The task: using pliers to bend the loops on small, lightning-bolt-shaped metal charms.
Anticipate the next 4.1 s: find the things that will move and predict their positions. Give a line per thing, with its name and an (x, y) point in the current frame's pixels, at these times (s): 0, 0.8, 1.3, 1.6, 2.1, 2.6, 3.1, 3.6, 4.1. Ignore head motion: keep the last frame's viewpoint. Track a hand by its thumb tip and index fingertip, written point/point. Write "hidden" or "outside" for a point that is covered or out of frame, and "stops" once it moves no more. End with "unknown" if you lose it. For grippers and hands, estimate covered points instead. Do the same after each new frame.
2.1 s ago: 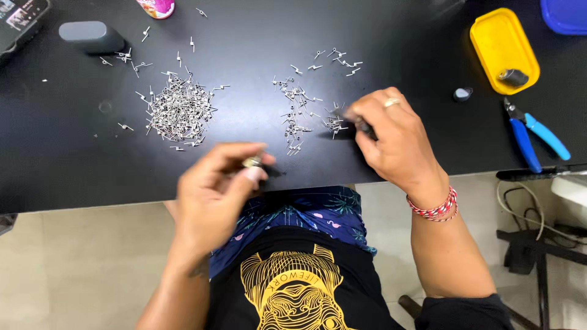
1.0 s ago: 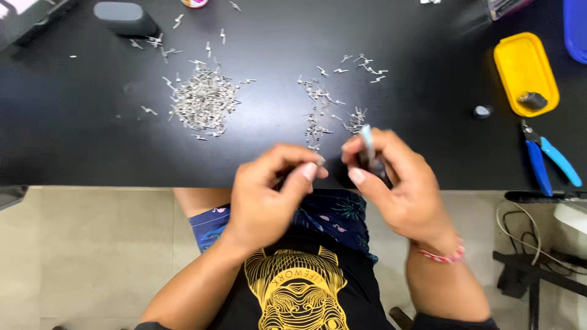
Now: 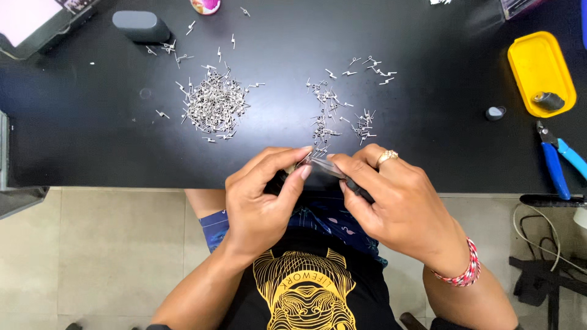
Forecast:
black-handled flat-nose pliers: (344, 178) (344, 186) (363, 178) (407, 143) (382, 136) (398, 139) (381, 155) (352, 171) (342, 172)
black-handled pin tool with brass collar: (281, 177) (281, 185) (284, 190) (190, 157) (276, 162) (304, 175) (305, 182) (289, 184) (291, 186)
lightning-bolt metal charm: hidden hidden hidden hidden hidden hidden (339, 168) (304, 151) (307, 156)
left hand: (306, 166)/(308, 152) (307, 181)/(303, 176) (289, 174)/(292, 167) (208, 137)/(187, 93) (282, 168)/(287, 136) (324, 173)/(334, 159) (332, 173)/(328, 170) (298, 157)/(303, 156) (299, 162)/(305, 155)
right hand: (346, 183)/(332, 162) (348, 188)/(328, 171) (359, 180)/(347, 166) (398, 144)/(394, 137) (389, 142)/(378, 132) (387, 132)/(387, 133) (347, 162)/(361, 155) (348, 173)/(336, 160) (342, 174)/(324, 157)

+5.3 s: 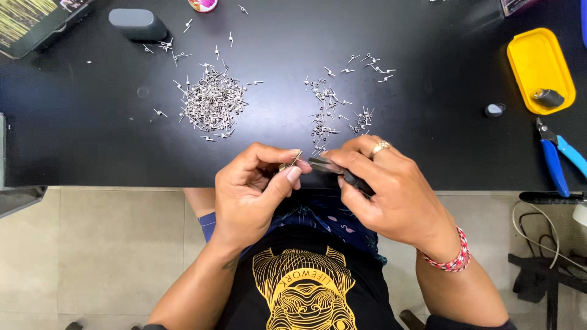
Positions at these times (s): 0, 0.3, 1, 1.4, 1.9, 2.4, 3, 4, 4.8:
black-handled flat-nose pliers: (343, 173) (335, 176) (336, 186) (340, 184) (333, 184) (344, 193) (366, 146) (365, 169) (338, 175)
black-handled pin tool with brass collar: (279, 173) (278, 174) (286, 200) (282, 193) (273, 192) (247, 172) (217, 150) (288, 186) (275, 173)
lightning-bolt metal charm: (297, 158) (299, 159) (301, 171) (296, 167) (296, 178) (275, 201) hidden hidden hidden
lightning-bolt metal charm: hidden hidden hidden hidden hidden hidden hidden (312, 162) (300, 155)
left hand: (296, 170)/(296, 159) (300, 168)/(291, 158) (297, 183)/(284, 182) (292, 172)/(294, 162) (290, 181)/(290, 176) (274, 200)/(270, 197) (221, 146)/(222, 135) (303, 165)/(308, 162) (299, 166)/(302, 149)
right hand: (347, 178)/(327, 160) (341, 181)/(321, 165) (337, 188)/(317, 173) (344, 183)/(324, 169) (334, 183)/(318, 165) (346, 193)/(331, 176) (377, 140)/(362, 141) (345, 178)/(341, 162) (346, 182)/(329, 161)

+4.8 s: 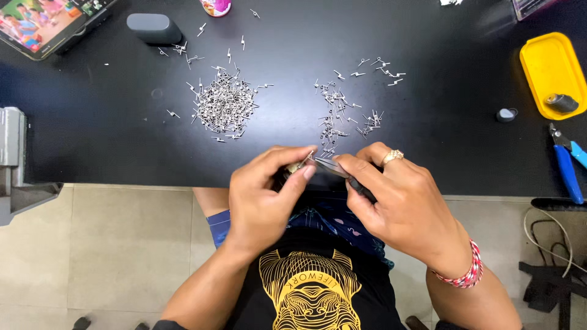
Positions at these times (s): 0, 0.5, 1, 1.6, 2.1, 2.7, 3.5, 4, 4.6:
black-handled flat-nose pliers: (348, 177) (347, 185) (345, 193) (351, 191) (418, 114) (411, 122) (392, 154) (399, 169) (353, 184)
black-handled pin tool with brass collar: (286, 174) (282, 183) (291, 198) (300, 201) (193, 156) (250, 177) (296, 169) (325, 195) (293, 196)
lightning-bolt metal charm: (311, 157) (308, 167) (308, 177) (313, 178) hidden hidden hidden hidden hidden
lightning-bolt metal charm: hidden hidden hidden hidden hidden hidden hidden (355, 186) (311, 162)
small bunch of lightning-bolt charms: (384, 69) (384, 69) (384, 69) (384, 69) (384, 69) (379, 108) (372, 158) hidden hidden
left hand: (310, 168)/(313, 151) (305, 179)/(303, 176) (302, 170)/(303, 180) (306, 186)/(306, 180) (207, 139)/(189, 95) (255, 159)/(262, 146) (301, 176)/(302, 155) (346, 190)/(347, 183) (305, 169)/(309, 165)
right hand: (356, 184)/(339, 163) (352, 190)/(332, 175) (349, 197)/(332, 180) (349, 194)/(336, 183) (420, 129)/(410, 115) (418, 136)/(400, 105) (394, 151)/(388, 146) (361, 183)/(377, 172) (358, 185)/(337, 165)

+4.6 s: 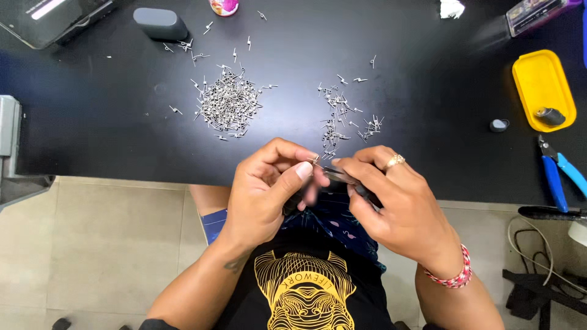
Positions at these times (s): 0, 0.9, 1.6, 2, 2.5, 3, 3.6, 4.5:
black-handled flat-nose pliers: (355, 184) (345, 195) (349, 194) (348, 187) (340, 191) (421, 175) (421, 174) (400, 169)
black-handled pin tool with brass collar: (296, 193) (292, 195) (298, 199) (280, 190) (171, 119) (58, 46) outside (286, 190)
lightning-bolt metal charm: (316, 160) (311, 177) (314, 179) (304, 174) hidden hidden hidden hidden
left hand: (310, 167)/(313, 164) (305, 168)/(305, 179) (307, 182)/(310, 178) (302, 182)/(298, 177) (288, 179)/(286, 178) (96, 33)/(56, 4) outside (291, 191)/(303, 175)
right hand: (359, 185)/(339, 165) (351, 201)/(329, 183) (355, 196)/(334, 179) (353, 187)/(334, 168) (343, 188)/(325, 172) (412, 172)/(411, 165) (413, 170)/(414, 166) (402, 168)/(392, 162)

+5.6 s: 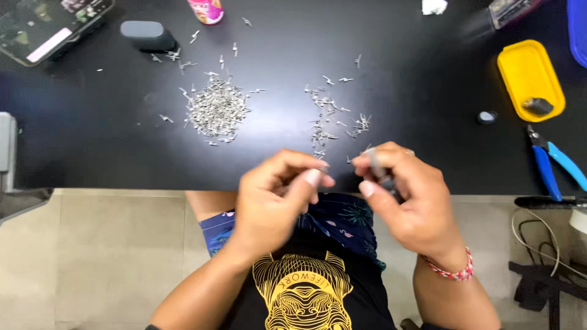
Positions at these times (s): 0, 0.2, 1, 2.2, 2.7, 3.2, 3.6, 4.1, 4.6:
black-handled flat-nose pliers: (382, 176) (362, 185) (348, 187) (403, 166) (359, 165) (382, 162) (380, 162) (357, 182) (350, 180)
black-handled pin tool with brass collar: (295, 186) (298, 196) (287, 182) (240, 175) (252, 164) (304, 189) (305, 188) (301, 191) (298, 193)
lightning-bolt metal charm: (326, 169) (315, 164) (311, 166) hidden hidden hidden hidden hidden hidden
lightning-bolt metal charm: hidden hidden hidden hidden hidden (342, 175) (339, 175) (317, 160) (315, 163)
left hand: (316, 174)/(322, 167) (307, 170)/(312, 167) (312, 179)/(303, 162) (245, 154)/(243, 145) (260, 172)/(255, 147) (334, 181)/(334, 179) (333, 179)/(328, 175) (311, 168)/(314, 164) (306, 167)/(311, 164)
right hand: (365, 182)/(357, 167) (361, 187)/(341, 166) (354, 194)/(333, 173) (396, 167)/(393, 161) (369, 165)/(357, 159) (354, 171)/(369, 162) (348, 170)/(364, 163) (354, 183)/(340, 169) (354, 181)/(332, 165)

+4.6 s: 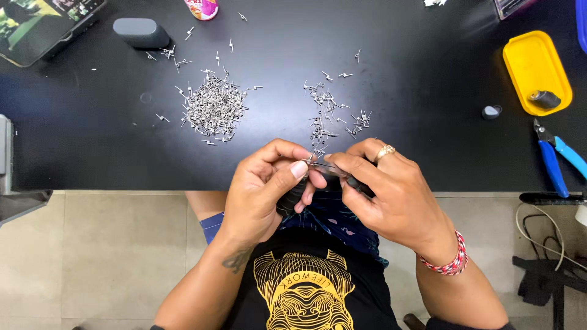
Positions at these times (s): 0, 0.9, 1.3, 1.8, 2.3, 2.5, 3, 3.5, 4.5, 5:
black-handled flat-nose pliers: (348, 178) (343, 186) (344, 189) (344, 185) (337, 205) (361, 193) (377, 158) (381, 149) (387, 172) (393, 170)
black-handled pin tool with brass collar: (294, 192) (281, 188) (291, 198) (279, 193) (286, 209) (269, 206) (210, 152) (300, 173) (317, 194) (319, 194)
lightning-bolt metal charm: (312, 160) (307, 169) (307, 176) (302, 176) (298, 204) hidden hidden hidden hidden hidden
left hand: (302, 165)/(307, 162) (303, 181)/(299, 172) (298, 177)/(300, 176) (298, 182)/(298, 178) (294, 204)/(291, 201) (274, 207)/(265, 193) (205, 136)/(204, 126) (315, 173)/(322, 160) (337, 190)/(341, 177) (338, 190)/(337, 171)
right hand: (351, 178)/(329, 163) (349, 189)/(329, 173) (346, 192)/(329, 176) (346, 184)/(329, 166) (339, 201)/(321, 185) (361, 191)/(349, 180) (385, 155)/(372, 152) (382, 149)/(377, 143) (356, 183)/(368, 174) (360, 181)/(373, 173)

